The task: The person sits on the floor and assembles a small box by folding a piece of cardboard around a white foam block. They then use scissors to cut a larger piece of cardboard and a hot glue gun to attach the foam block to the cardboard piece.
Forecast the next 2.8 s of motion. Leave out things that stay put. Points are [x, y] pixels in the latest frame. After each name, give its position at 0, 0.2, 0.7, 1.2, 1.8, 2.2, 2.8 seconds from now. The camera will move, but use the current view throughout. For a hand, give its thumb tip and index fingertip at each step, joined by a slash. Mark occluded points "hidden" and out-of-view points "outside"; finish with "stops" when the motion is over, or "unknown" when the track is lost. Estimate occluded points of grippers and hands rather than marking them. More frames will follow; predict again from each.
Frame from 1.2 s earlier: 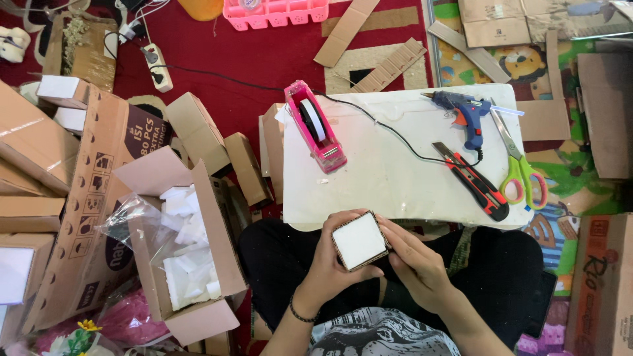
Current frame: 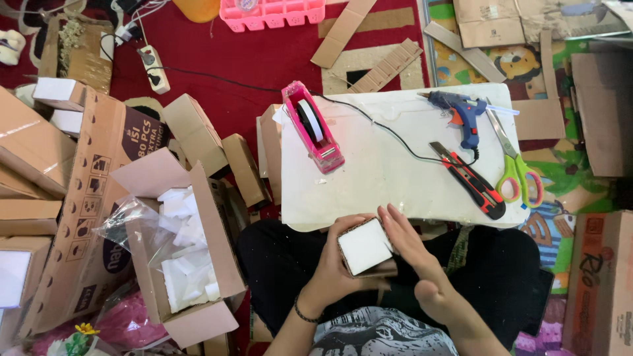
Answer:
white foam block: [365, 246] [365, 244] [357, 211] [381, 200] [363, 243] [361, 254] [361, 256]
folded brown cardboard piece with printed logo: [378, 271] [374, 274] [369, 250] [378, 253] [381, 279] [376, 275] [377, 275]
left hand: [387, 287]/[364, 220] [382, 290]/[361, 217] [336, 243]/[339, 195] [343, 244]/[342, 196] [375, 292]/[356, 212] [365, 308]/[356, 226] [372, 305]/[346, 220]
right hand: [433, 290]/[384, 218] [432, 258]/[396, 202] [394, 242]/[396, 217] [416, 213]/[413, 196] [405, 284]/[383, 227] [383, 269]/[380, 236] [383, 269]/[381, 232]

